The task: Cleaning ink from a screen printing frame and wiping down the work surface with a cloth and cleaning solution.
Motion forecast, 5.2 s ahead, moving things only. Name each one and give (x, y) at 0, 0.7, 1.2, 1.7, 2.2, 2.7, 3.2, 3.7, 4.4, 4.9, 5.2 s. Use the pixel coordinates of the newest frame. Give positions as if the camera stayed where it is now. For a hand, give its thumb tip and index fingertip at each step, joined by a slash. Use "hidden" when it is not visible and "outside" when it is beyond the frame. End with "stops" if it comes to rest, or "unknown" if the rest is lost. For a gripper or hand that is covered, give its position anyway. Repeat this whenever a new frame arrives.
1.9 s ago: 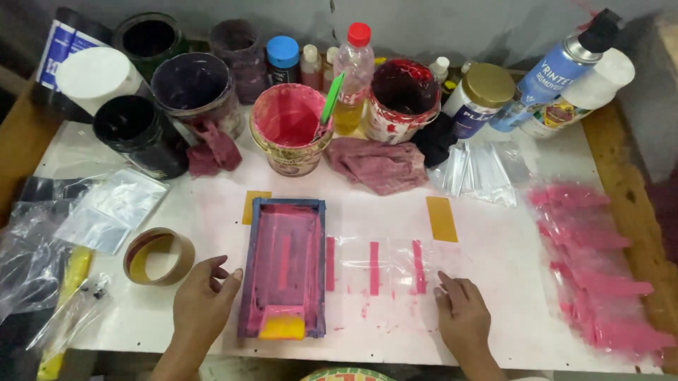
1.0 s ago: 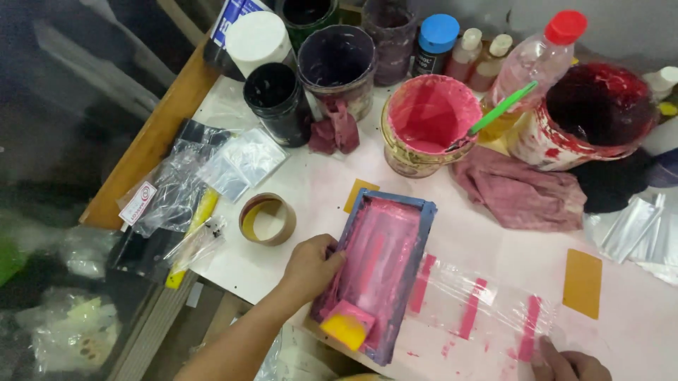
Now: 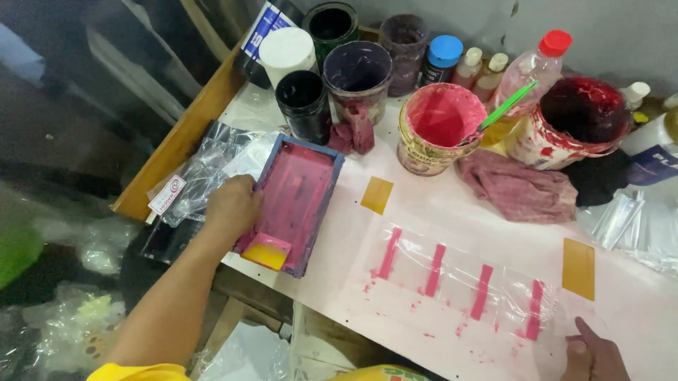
blue screen printing frame with pink ink and yellow squeegee: (289, 204) (275, 198) (291, 209) stops
clear plastic strip with four pink stripes: (460, 282) (460, 282) (460, 282) (460, 282) (460, 282) (453, 277) (452, 278) (453, 279) (456, 279) (476, 296) (546, 326)
left hand: (260, 189)/(252, 197) (247, 182)/(248, 188) (264, 189)/(261, 197) (269, 192)/(261, 191) (270, 185)/(251, 167) (367, 239)/(363, 221) (375, 229)/(375, 227) (380, 229)/(375, 230) (384, 239)/(383, 239) (391, 240)/(389, 238) (454, 237)/(452, 231)
right hand: (580, 341)/(577, 319) (578, 329)/(575, 319) (576, 332)/(572, 318) (576, 333)/(572, 319) (559, 314)/(564, 297) (554, 307)/(554, 292) (547, 304)/(542, 294) (546, 301)/(546, 305) (538, 289)/(539, 289) (571, 313)/(566, 312) (638, 369)/(642, 364)

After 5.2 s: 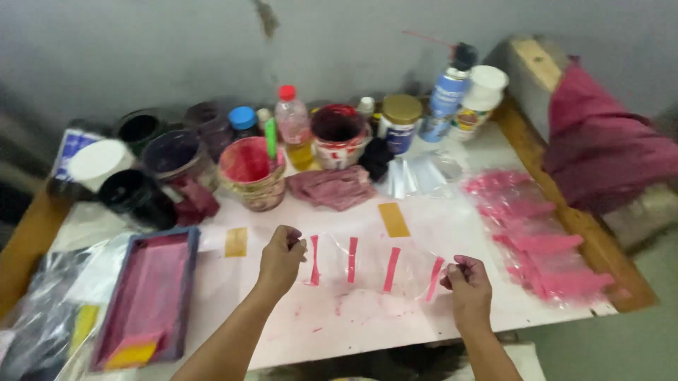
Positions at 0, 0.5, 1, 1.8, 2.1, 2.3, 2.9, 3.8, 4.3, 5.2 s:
clear plastic strip with four pink stripes: (373, 266) (510, 215) (559, 209) (488, 226) stops
small pink-stained rag: (201, 200) (201, 200) (201, 200) (201, 200) (201, 200) (201, 200) (209, 203) (235, 291) (400, 274) (326, 304)
left hand: (301, 240)/(301, 237) (451, 176)/(452, 175) (493, 164)/(496, 152) (287, 285)/(280, 273) (260, 295)/(253, 286) (261, 302)/(252, 293) (259, 310)/(254, 302) (251, 327)/(242, 302) (250, 330)/(236, 300) (246, 334)/(232, 299)
right hand: (454, 265)/(455, 261) (565, 282)/(579, 277) (618, 296)/(624, 294) (394, 261)/(390, 253) (292, 254)/(287, 248) (261, 238)/(253, 229) (244, 228)/(238, 213) (258, 327)/(249, 305) (405, 326)/(410, 282) (355, 362)/(343, 316)

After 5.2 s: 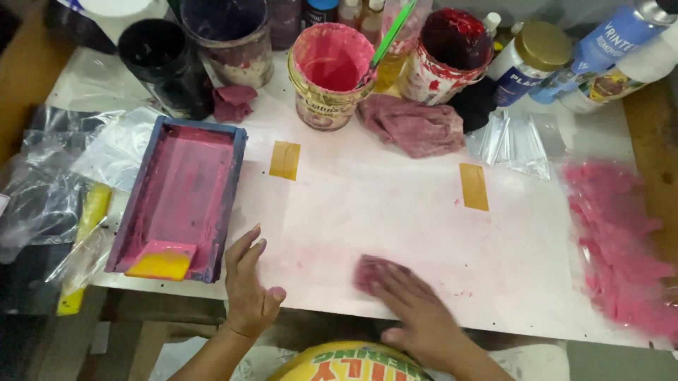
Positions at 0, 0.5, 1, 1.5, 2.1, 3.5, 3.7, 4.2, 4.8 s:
small pink-stained rag: (373, 273) (280, 268) (461, 229) (446, 193) (512, 245) (359, 265) (343, 229) (277, 124) (281, 123)
left hand: (280, 289)/(265, 241) (280, 298)/(267, 241) (282, 294)/(267, 242) (285, 289)/(268, 239) (285, 289)/(272, 241) (309, 297)/(301, 265) (303, 279)/(292, 251) (294, 290)/(281, 244) (303, 290)/(283, 245)
right hand: (383, 336)/(375, 281) (294, 322)/(281, 281) (439, 275)/(456, 236) (427, 231)/(447, 199) (477, 272)/(503, 241) (373, 282)/(357, 270) (349, 259)/(347, 233) (269, 160)/(271, 130) (484, 106)/(507, 102)

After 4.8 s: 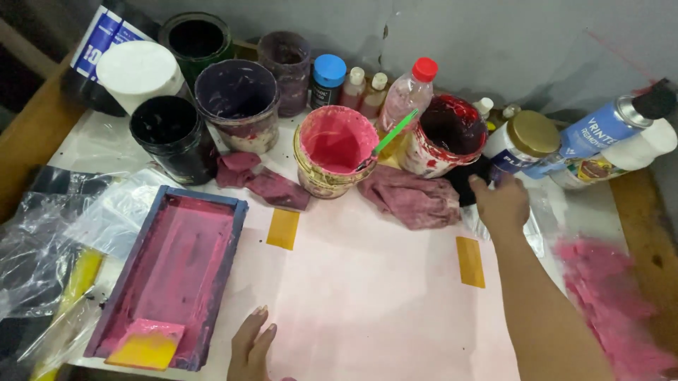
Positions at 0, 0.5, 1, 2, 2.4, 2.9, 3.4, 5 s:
black cloth: (469, 180) (532, 216) (527, 348) (493, 353) (334, 286) (448, 335) (334, 318) (307, 285)
left hand: (294, 377)/(275, 323) (291, 380)/(274, 323) (289, 378)/(276, 328) outside/(268, 332) outside/(267, 357) outside/(262, 361) (364, 355)/(356, 302) (309, 282)/(312, 260)
right hand: (476, 176)/(498, 172) (559, 232)/(568, 233) (546, 353)/(556, 336) (466, 368)/(482, 332) (310, 315)/(312, 274) (426, 355)/(426, 319) (405, 307)/(402, 292) (400, 110)/(426, 69)

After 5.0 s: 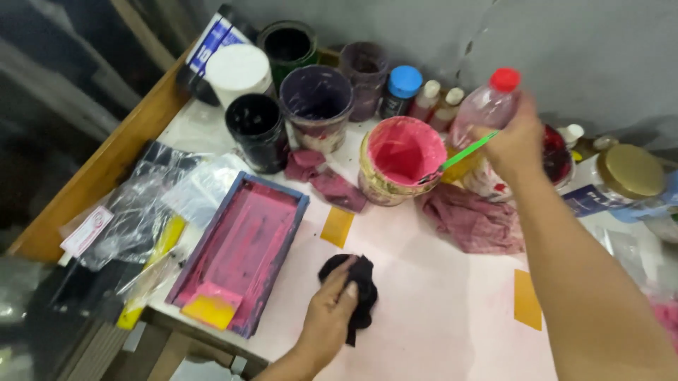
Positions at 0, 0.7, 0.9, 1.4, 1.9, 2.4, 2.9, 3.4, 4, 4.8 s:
black cloth: (353, 288) (363, 274) (364, 274) (361, 297) (365, 293) (370, 295) (370, 297) (367, 299) (360, 298) (349, 304)
red-capped plastic bottle of yellow liquid: (482, 122) (518, 260) (528, 300) outside outside outside outside (496, 319) (498, 92) (473, 135)
left hand: (355, 285)/(360, 265) (373, 289)/(347, 271) (363, 285)/(353, 284) (354, 302)/(357, 299) (363, 307)/(367, 297) (368, 310)/(372, 301) (366, 308)/(371, 299) (360, 300)/(361, 294) (348, 308)/(355, 303) (335, 303)/(338, 296)

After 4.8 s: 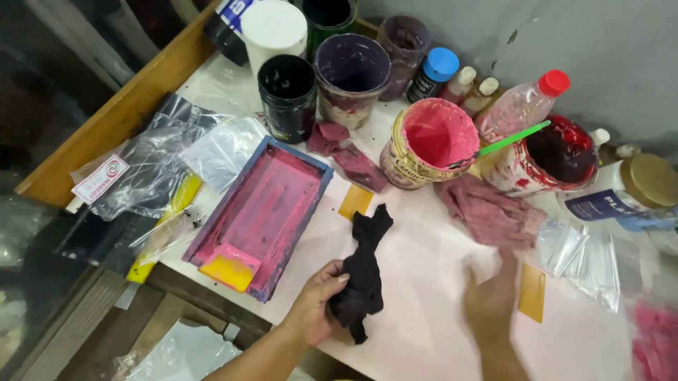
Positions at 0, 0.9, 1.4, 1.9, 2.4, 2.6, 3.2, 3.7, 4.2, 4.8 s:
black cloth: (361, 275) (366, 286) (386, 289) (412, 300) (418, 296) (416, 293) (438, 290) (447, 313) (414, 243) (357, 289)
left hand: (348, 273)/(351, 267) (359, 289)/(366, 278) (398, 314)/(395, 315) (406, 302)/(405, 306) (424, 320)/(429, 285) (417, 291)/(419, 284) (426, 278)/(443, 258) (327, 243)/(364, 236) (287, 255)/(352, 253) (322, 254)/(362, 238)
right hand: (478, 253)/(509, 229) (456, 313)/(396, 289) (450, 310)/(379, 304) (490, 361)/(400, 329) (453, 319)/(403, 288) (449, 337)/(395, 290) (442, 303)/(440, 272) (461, 297)/(464, 303) (383, 277)/(393, 244) (367, 313)/(362, 298)

